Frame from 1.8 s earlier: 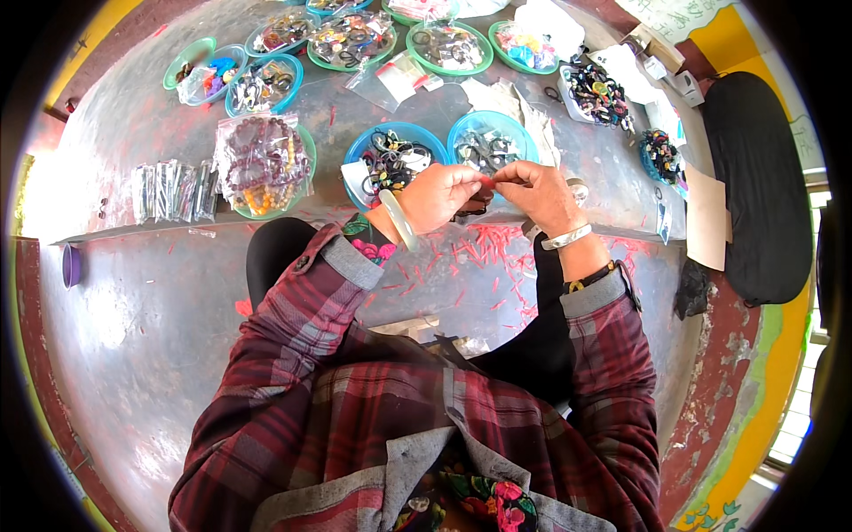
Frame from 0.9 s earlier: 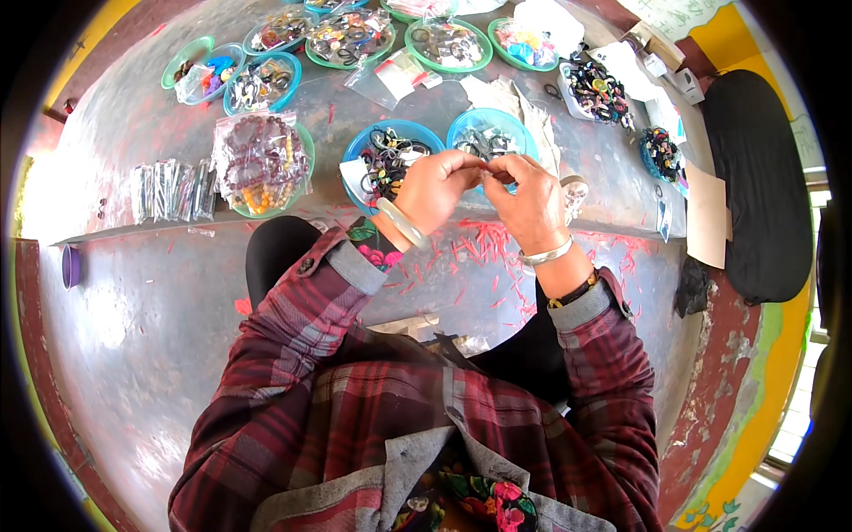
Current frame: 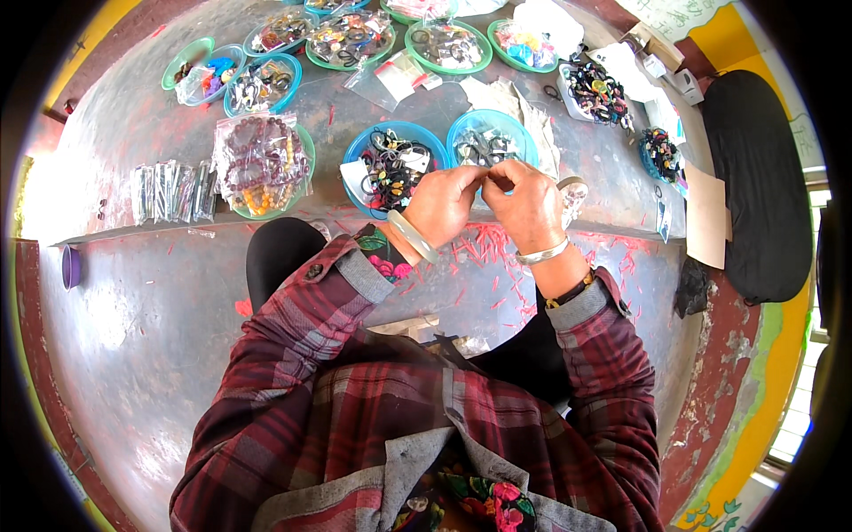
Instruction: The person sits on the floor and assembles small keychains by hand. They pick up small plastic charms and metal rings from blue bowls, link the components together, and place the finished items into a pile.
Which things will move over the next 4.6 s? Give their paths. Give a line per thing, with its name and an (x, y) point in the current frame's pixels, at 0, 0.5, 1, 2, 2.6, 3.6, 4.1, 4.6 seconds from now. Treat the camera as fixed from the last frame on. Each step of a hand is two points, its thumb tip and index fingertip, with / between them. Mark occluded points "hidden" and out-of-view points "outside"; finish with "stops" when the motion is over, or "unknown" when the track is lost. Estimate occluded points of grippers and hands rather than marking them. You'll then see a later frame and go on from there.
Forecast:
small clear bag of black hair ties: (477, 190) (480, 191) (482, 189) (480, 185) (435, 177) (442, 191) stops
red peel-off strip: hidden hidden (488, 173) (488, 172) (570, 172) hidden hidden hidden
left hand: (477, 183)/(489, 172) (480, 186)/(489, 175) (480, 183)/(486, 177) (476, 178)/(481, 175) (440, 138)/(450, 140) (447, 155)/(455, 158) (447, 155)/(453, 158) (453, 159)/(461, 163)
right hand: (491, 181)/(496, 178) (495, 183)/(499, 182) (498, 180)/(500, 181) (497, 180)/(499, 179) (589, 168)/(587, 169) (608, 321)/(607, 315) (611, 339)/(613, 326) (596, 339)/(601, 328)

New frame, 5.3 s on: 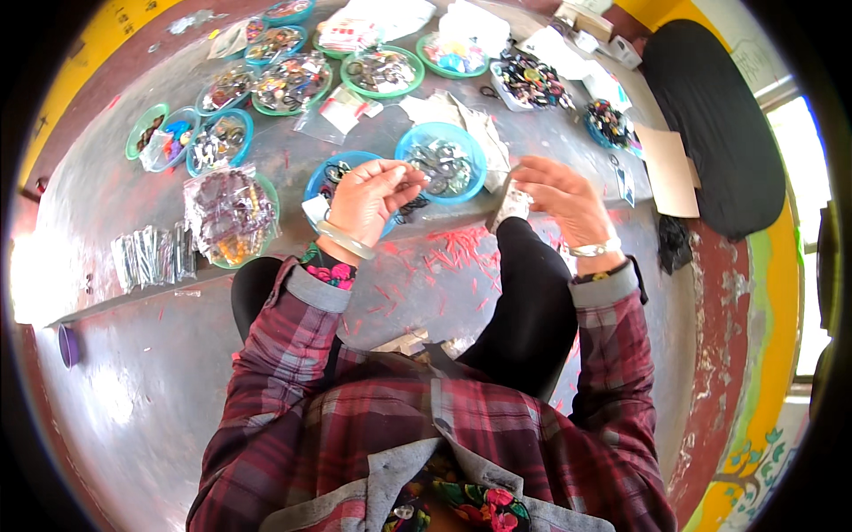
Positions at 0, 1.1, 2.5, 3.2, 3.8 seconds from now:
small clear bag of black hair ties: (411, 199) (428, 201) (428, 200) (432, 199) (430, 206)
left hand: (395, 168)/(407, 169) (409, 177)/(421, 176) (405, 175)/(413, 178) (415, 182)/(419, 182) (406, 182)/(415, 183)
right hand: (532, 184)/(525, 166) (442, 181)/(439, 175) (452, 174)/(441, 162) (441, 182)/(438, 180) (442, 185)/(440, 187)

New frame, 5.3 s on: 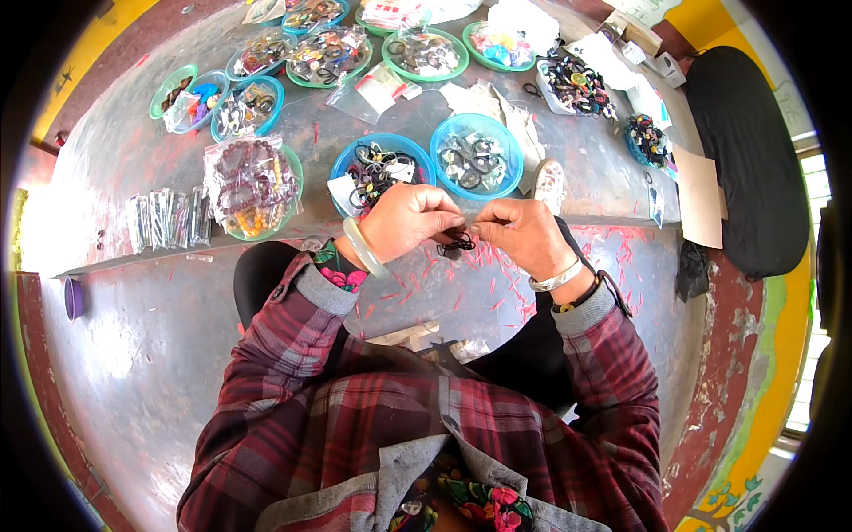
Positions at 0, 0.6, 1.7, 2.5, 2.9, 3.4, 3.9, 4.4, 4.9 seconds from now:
small clear bag of black hair ties: (458, 238) (460, 236) (469, 195) (467, 186) (476, 184) (484, 195) (479, 197) (468, 185) (475, 194)
left hand: (455, 217)/(459, 220) (454, 197)/(458, 211) (455, 184)/(459, 185) (461, 208)/(462, 201) (468, 202)/(468, 202) (470, 214)/(468, 212) (478, 215)/(483, 209) (463, 200)/(465, 195) (464, 206)/(469, 205)
right hand: (479, 228)/(482, 227) (487, 221)/(487, 226) (474, 210)/(469, 210) (473, 218)/(470, 206) (475, 214)/(479, 211) (482, 208)/(481, 203) (485, 204)/(484, 197) (474, 208)/(477, 207) (488, 200)/(492, 202)

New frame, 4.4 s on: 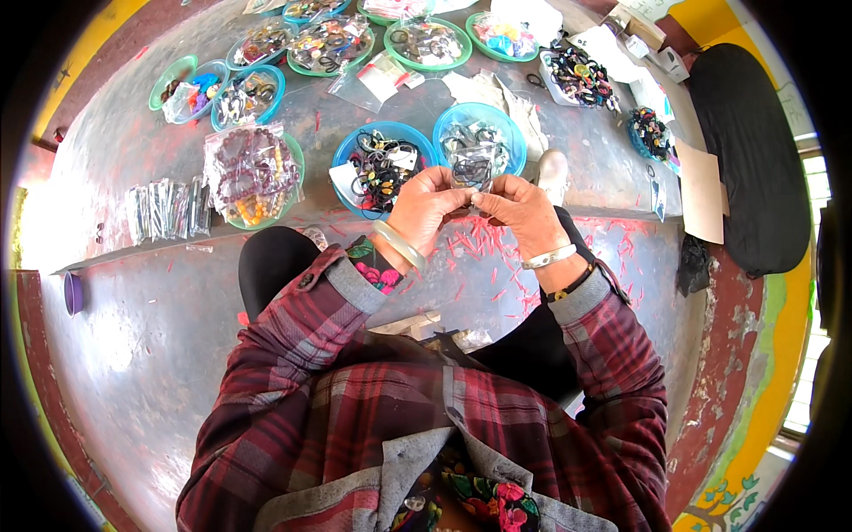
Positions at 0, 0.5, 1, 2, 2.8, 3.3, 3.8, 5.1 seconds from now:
small clear bag of black hair ties: (473, 172) (480, 181) (472, 189) (464, 221) (455, 300) (442, 286) (432, 298) (415, 290)
left hand: (468, 187)/(469, 182) (469, 193)/(473, 192) (467, 185)/(474, 185) (444, 205)/(455, 204) (438, 306)/(448, 293) (434, 272)/(437, 267) (422, 268)/(428, 260) (411, 307)/(404, 303)
right hand: (479, 196)/(482, 195) (493, 187)/(497, 189) (495, 178)/(496, 186) (488, 205)/(486, 198) (482, 283)/(485, 267) (462, 264)/(459, 249) (450, 266)/(445, 259) (416, 299)/(413, 289)

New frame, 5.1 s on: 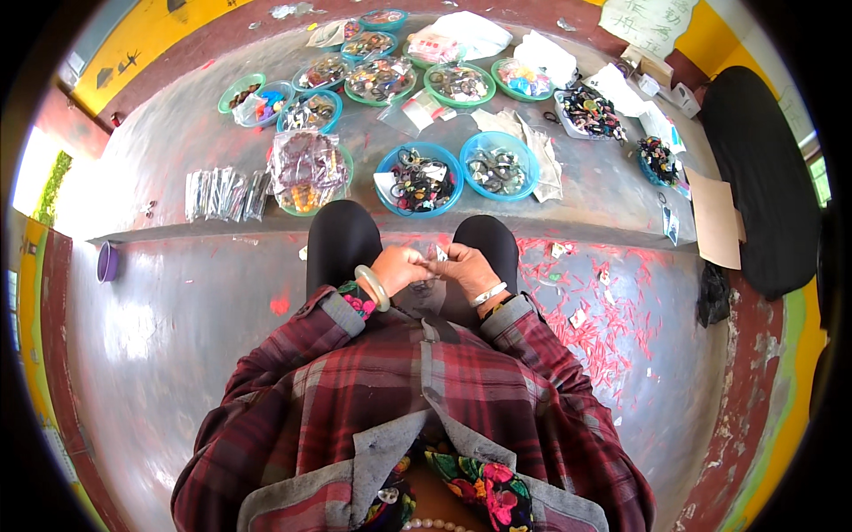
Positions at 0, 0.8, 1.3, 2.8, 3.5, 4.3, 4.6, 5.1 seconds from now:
small clear bag of black hair ties: (434, 258) (440, 236) (437, 244) (435, 239) (437, 217) (487, 160) hidden hidden
left hand: (429, 272)/(424, 272) (438, 244)/(440, 245) (436, 257)/(439, 253) (424, 240)/(432, 247) (407, 235)/(416, 240) (426, 248)/(435, 258) (409, 237)/(419, 247) (407, 240)/(416, 250)
right hand: (433, 264)/(432, 258) (451, 246)/(451, 244) (447, 250)/(450, 252) (446, 248)/(446, 255) (459, 229)/(456, 231) (480, 170)/(480, 174) (398, 194)/(403, 197) (395, 200)/(403, 203)

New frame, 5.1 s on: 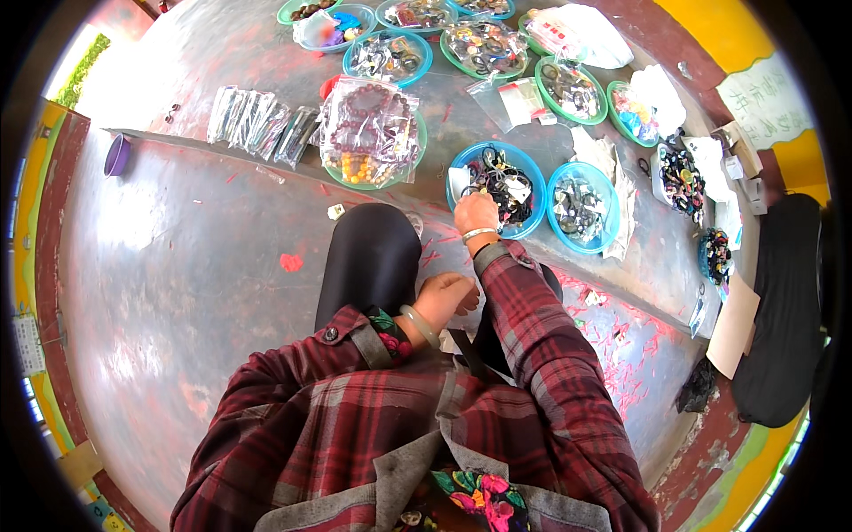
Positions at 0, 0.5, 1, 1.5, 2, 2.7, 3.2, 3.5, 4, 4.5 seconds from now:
empty clear bag with red strip: (462, 182) (462, 181) (474, 203) (494, 282) (526, 246) (518, 247) (517, 251) (521, 254) (519, 256) (513, 264)
left hand: (470, 279)/(476, 293) (473, 279)/(477, 293) (474, 278)/(473, 273) (487, 301)/(486, 293) (510, 260)/(512, 259) (499, 258)/(501, 256) (505, 268)/(505, 267) (504, 268)/(506, 268) (503, 267)/(503, 267) (508, 274)/(499, 276)
right hand: (460, 201)/(467, 206) (464, 197)/(467, 197) (491, 215)/(488, 215) (509, 288)/(504, 278) (528, 279)/(518, 272) (518, 274)/(512, 270) (516, 276)/(516, 273) (519, 277)/(522, 277) (521, 280)/(520, 276) (516, 283)/(513, 275)

